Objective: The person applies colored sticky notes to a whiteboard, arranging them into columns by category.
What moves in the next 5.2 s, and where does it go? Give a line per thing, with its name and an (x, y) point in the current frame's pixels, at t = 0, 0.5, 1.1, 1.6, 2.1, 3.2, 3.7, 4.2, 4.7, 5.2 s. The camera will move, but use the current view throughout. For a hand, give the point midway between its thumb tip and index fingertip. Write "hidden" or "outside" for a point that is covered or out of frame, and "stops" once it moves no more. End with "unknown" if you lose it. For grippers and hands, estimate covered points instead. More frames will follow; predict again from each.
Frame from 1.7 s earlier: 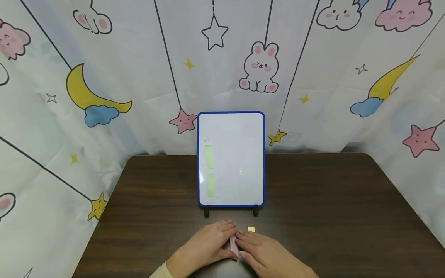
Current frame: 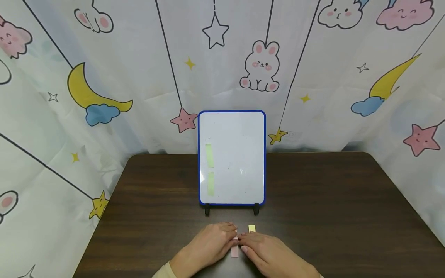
pink sticky note strip: (235, 239) (234, 242) (235, 242) (236, 238) (236, 239) (235, 238) (233, 233) (232, 229) stops
left hand: (239, 241) (240, 247) (238, 241) (239, 240) (238, 240) (237, 240) (234, 233) (234, 229) stops
right hand: (240, 247) (239, 246) (239, 245) (242, 246) (234, 252) stops

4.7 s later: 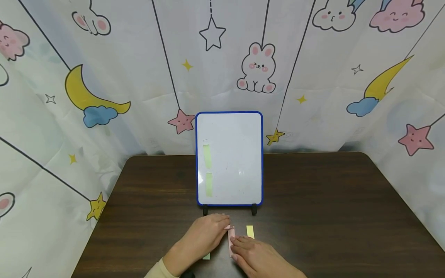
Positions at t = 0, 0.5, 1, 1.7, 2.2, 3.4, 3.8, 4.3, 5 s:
pink sticky note strip: (229, 227) (228, 226) (227, 223) (227, 213) (223, 199) (223, 175) (222, 166) (222, 158) (225, 154)
left hand: (231, 226) (231, 227) (230, 225) (229, 212) (224, 197) (224, 173) (223, 165) (224, 156) (225, 152)

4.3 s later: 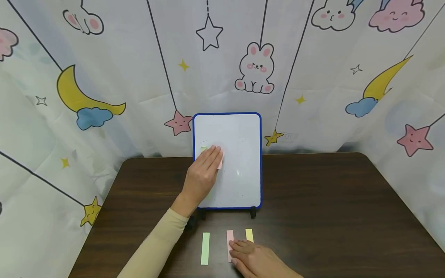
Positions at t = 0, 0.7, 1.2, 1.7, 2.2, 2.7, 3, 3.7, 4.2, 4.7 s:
left hand: (222, 159) (223, 154) (224, 156) (224, 157) (224, 158) (223, 158) (224, 158) (225, 160) (227, 164) (227, 170)
right hand: (231, 260) (231, 259) (231, 258) (229, 258) (231, 251) (250, 216) (253, 212) stops

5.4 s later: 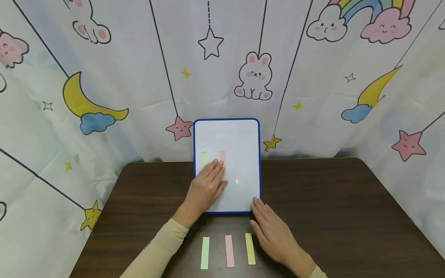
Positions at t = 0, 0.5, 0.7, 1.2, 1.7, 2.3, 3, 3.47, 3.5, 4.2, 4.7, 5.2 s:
left hand: (227, 176) (227, 176) (227, 176) (228, 180) (231, 190) (230, 200) (228, 214) (230, 235) (230, 237) (233, 250) stops
right hand: (252, 215) (252, 215) (252, 215) (252, 215) (253, 214) (252, 215) (249, 221) (242, 234) (241, 236) (236, 253) (235, 261) (234, 272)

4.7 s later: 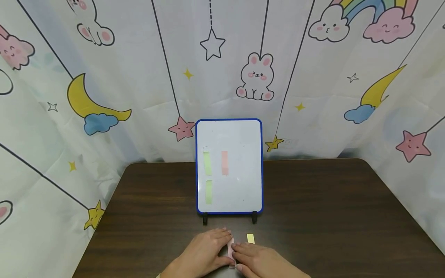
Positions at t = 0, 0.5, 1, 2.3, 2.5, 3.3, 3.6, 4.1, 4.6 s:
pink sticky note strip: (230, 251) (230, 252) (230, 253) (231, 247) (232, 247) (231, 246) (231, 245) (230, 242) (229, 239)
left hand: (236, 251) (235, 253) (236, 255) (235, 249) (236, 249) (235, 246) (233, 245) (232, 243) (231, 237)
right hand: (236, 262) (236, 273) (236, 276) (237, 258) (236, 265) (231, 266) (232, 267) (231, 271) (231, 266)

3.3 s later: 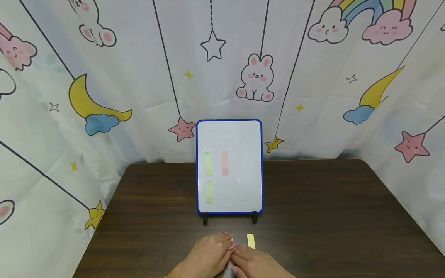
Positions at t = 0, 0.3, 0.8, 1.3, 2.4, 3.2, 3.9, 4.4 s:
pink sticky note strip: (232, 246) (232, 245) (231, 242) (229, 238) (227, 229) (223, 212) (219, 201) (222, 196)
left hand: (235, 246) (234, 245) (233, 243) (231, 237) (228, 230) (224, 212) (221, 199) (222, 195)
right hand: (231, 265) (232, 266) (231, 270) (231, 266) (231, 277) (230, 274) (231, 277) outside

